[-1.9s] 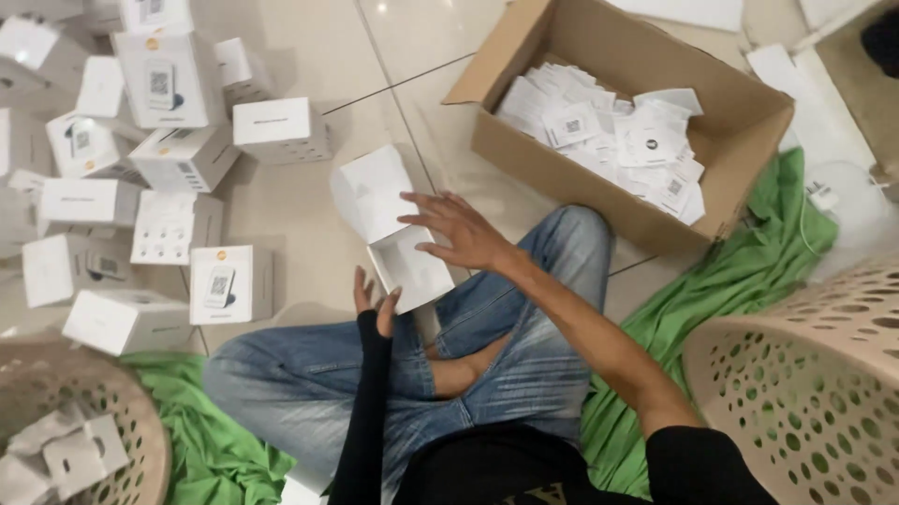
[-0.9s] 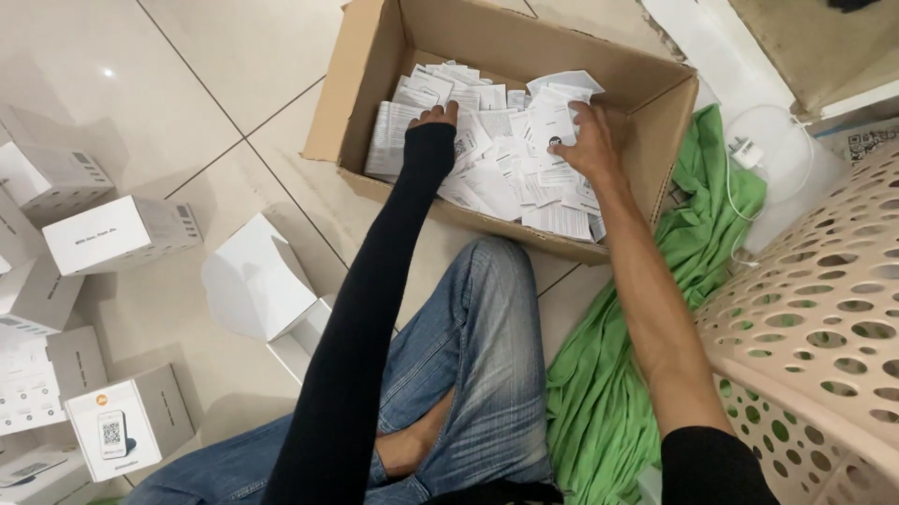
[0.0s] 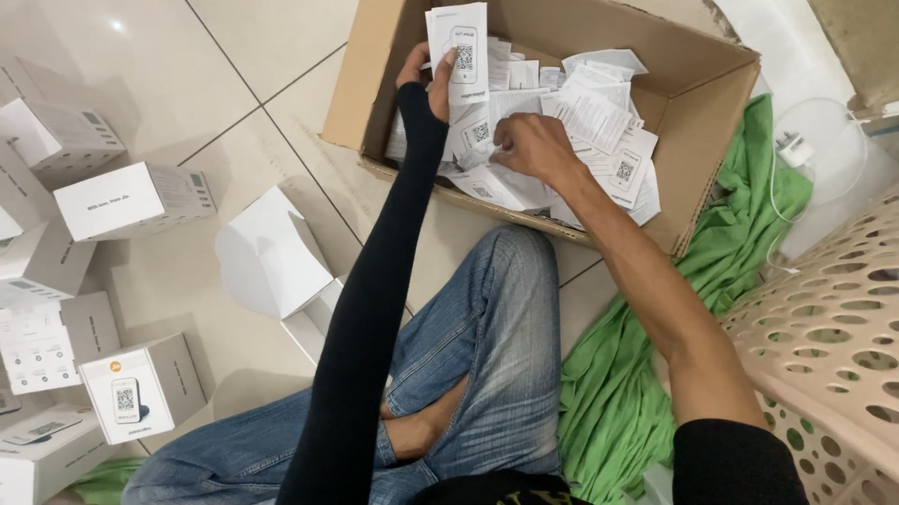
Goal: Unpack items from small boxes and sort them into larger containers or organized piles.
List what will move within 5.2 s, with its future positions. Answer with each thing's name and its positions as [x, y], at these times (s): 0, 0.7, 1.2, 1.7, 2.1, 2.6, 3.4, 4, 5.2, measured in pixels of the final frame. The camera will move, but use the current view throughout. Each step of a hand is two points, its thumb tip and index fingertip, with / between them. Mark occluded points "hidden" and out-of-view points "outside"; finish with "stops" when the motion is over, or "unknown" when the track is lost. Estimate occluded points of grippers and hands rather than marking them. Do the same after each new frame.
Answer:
small white product box: [312, 320] [312, 320] [316, 356] [312, 331] stops
white QR-code leaflets: [459, 53] [469, 154] [343, 321] [344, 307] [345, 296] [345, 296] hidden hidden hidden
folded white cardboard tray insert: outside outside outside outside outside [276, 466] [308, 347] hidden hidden
white cardboard insert with hole: outside outside outside outside outside outside outside outside [299, 331]
left hand: [451, 52]/[449, 49] [453, 156]/[451, 133] [332, 333]/[308, 317] [142, 504]/[94, 501] outside outside [294, 371]/[291, 350] [245, 469]/[214, 464] [286, 379]/[240, 340]
right hand: [500, 158]/[502, 144] [479, 151]/[481, 147] [348, 349]/[333, 316] [190, 477]/[159, 467] outside [268, 457]/[234, 434] [298, 340]/[275, 328] [208, 446]/[201, 444] [311, 356]/[263, 318]

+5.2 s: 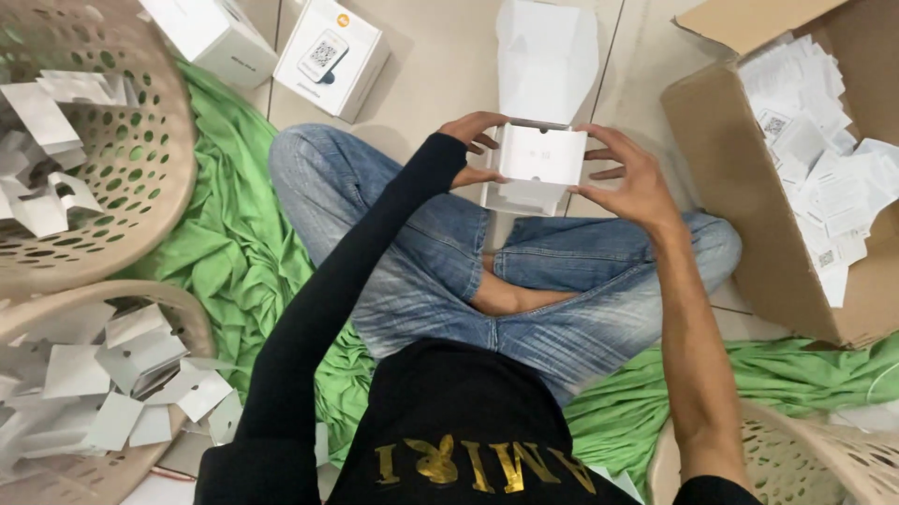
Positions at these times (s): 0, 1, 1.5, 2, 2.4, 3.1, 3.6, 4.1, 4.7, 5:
small white product box: [528, 175] [545, 139] [541, 143] [541, 151] outside hidden hidden hidden hidden hidden
small white product box: [330, 59] [330, 59] [330, 59] [330, 59] [330, 59] [503, 149] [517, 138] [533, 186] [546, 162] [546, 162]
left hand: [503, 184]/[507, 118] [505, 126]/[513, 68] [520, 155]/[509, 81] [497, 162]/[513, 150] [454, 83]/[427, 0] [488, 192]/[504, 107] [485, 163]/[471, 161] [553, 185]/[569, 116] [705, 163]/[771, 115] [848, 131]/[837, 105]
right hand: [570, 190]/[579, 123] [588, 115]/[606, 82] [562, 158]/[582, 103] [559, 203]/[549, 181] [527, 182]/[552, 129] [530, 161]/[550, 134] [555, 135]/[568, 107] [570, 206]/[576, 175] [834, 182]/[869, 146] [882, 167]/[888, 158]

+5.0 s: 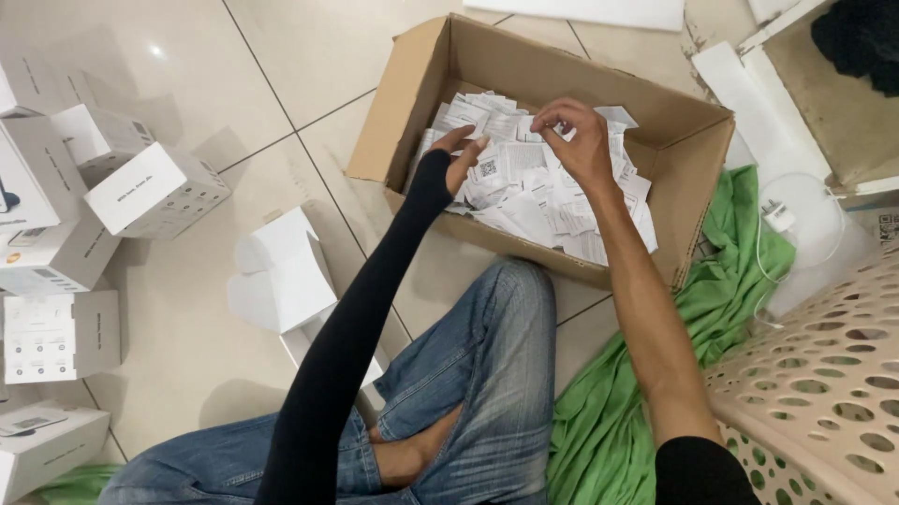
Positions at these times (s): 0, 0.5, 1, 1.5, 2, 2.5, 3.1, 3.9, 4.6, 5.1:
small white product box: [320, 351] [320, 351] [320, 351] [320, 351] [320, 351] [320, 351] [320, 351] [330, 343] [352, 309] [352, 309]
white leaflets with round logo: hidden hidden [471, 129] [474, 124] [466, 113] [373, 294] [338, 341] [330, 341] stops
left hand: [483, 147]/[472, 130] [483, 146]/[479, 143] [470, 130]/[463, 115] [475, 126]/[463, 113] [468, 120]/[461, 112] [368, 306]/[368, 293] [321, 364]/[310, 348] [313, 371]/[255, 367] outside outside
right hand: [538, 137]/[535, 131] [531, 161]/[524, 136] [511, 170]/[500, 128] [531, 128]/[535, 94] [527, 137]/[531, 130] [384, 315]/[380, 299] [355, 358]/[358, 348] [328, 385]/[319, 365] outside outside

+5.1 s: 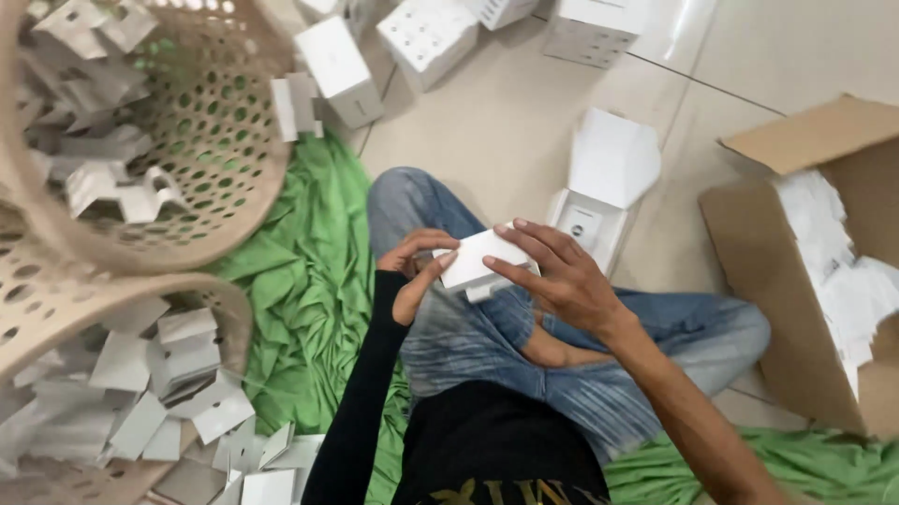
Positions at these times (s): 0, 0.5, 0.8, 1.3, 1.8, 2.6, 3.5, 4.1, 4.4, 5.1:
small white product box: [587, 229] [587, 229] [587, 229] [587, 229] [587, 229] [587, 229] [587, 229] [603, 221] [606, 227] [626, 226]
folded white cardboard tray insert: [485, 262] [591, 247] [581, 247] [587, 230] [587, 230] [587, 230] hidden hidden hidden hidden
white cardboard insert with hole: [218, 408] [218, 408] [218, 408] [218, 408] [333, 378] [569, 316] [616, 219] [618, 207] [622, 217] hidden
left hand: [444, 258]/[451, 247] [597, 229]/[607, 217] [587, 220]/[595, 215] [323, 376]/[309, 351] [224, 441]/[216, 431] [534, 315]/[556, 269] [590, 219]/[606, 171] [593, 215]/[598, 146] [625, 198]/[612, 139] [611, 222]/[625, 166]
right hand: [522, 274]/[492, 261] [650, 248]/[659, 229] [630, 241]/[629, 229] [355, 382]/[345, 377] [339, 462]/[333, 451] [631, 351]/[637, 292] [644, 241]/[668, 195] [642, 225]/[692, 181] [664, 184]/[680, 167] [666, 234]/[685, 201]

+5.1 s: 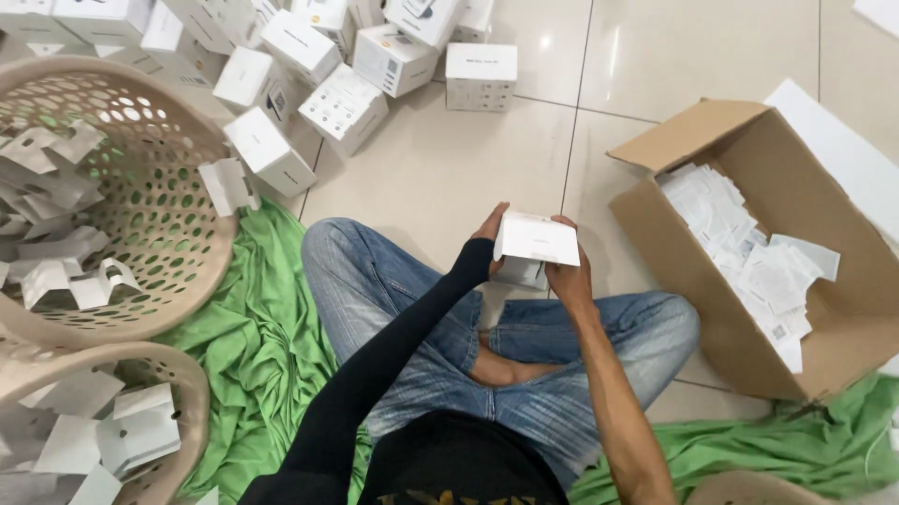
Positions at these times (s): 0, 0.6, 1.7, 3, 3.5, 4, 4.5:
small white product box: [393, 62] [393, 62] [410, 31] [536, 259] [564, 237] stops
white leaflets with QR code and logo: hidden hidden hidden hidden hidden [787, 256] [769, 233]
left hand: [505, 249]/[501, 199] [458, 251]/[506, 215] [422, 69]/[372, 11] [490, 274]/[480, 247] [569, 254]/[581, 229] [781, 256]/[770, 252] [766, 233]/[752, 230]
right hand: [547, 252]/[552, 219] [581, 260]/[546, 222] [501, 267]/[501, 242] [499, 239]/[502, 212] [760, 260]/[775, 242] [804, 275]/[814, 266] [790, 302]/[805, 286]

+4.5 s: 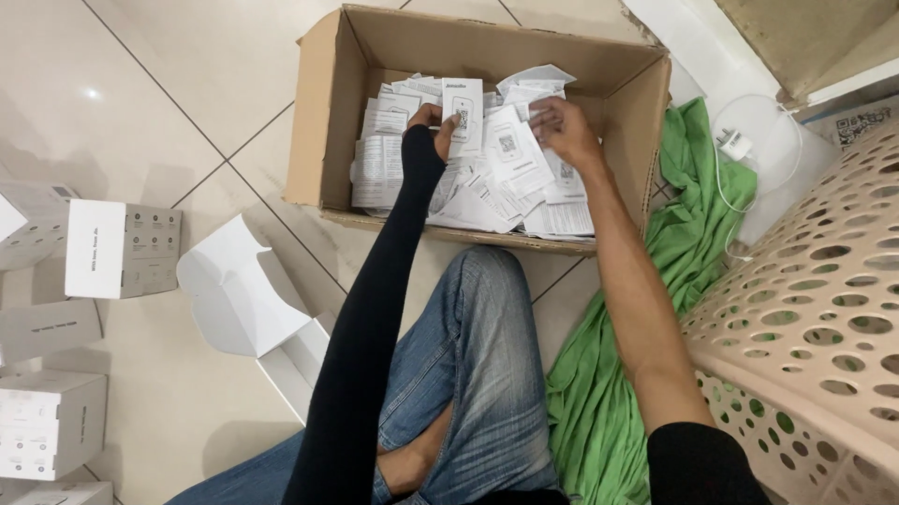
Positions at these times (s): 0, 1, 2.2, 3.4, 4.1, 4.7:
white leaflets with QR code and logo: [462, 115] [468, 128] [453, 133] [482, 109] [324, 165] [346, 182]
left hand: [459, 118]/[450, 124] [461, 121]/[451, 123] [495, 181]/[484, 146] [494, 125]/[489, 118] [321, 172]/[321, 156] [342, 188]/[335, 175]
right hand: [540, 138]/[537, 110] [554, 121]/[563, 103] [535, 162]/[534, 147] [541, 141]/[565, 122] [519, 94]/[508, 88] [520, 139]/[514, 128]

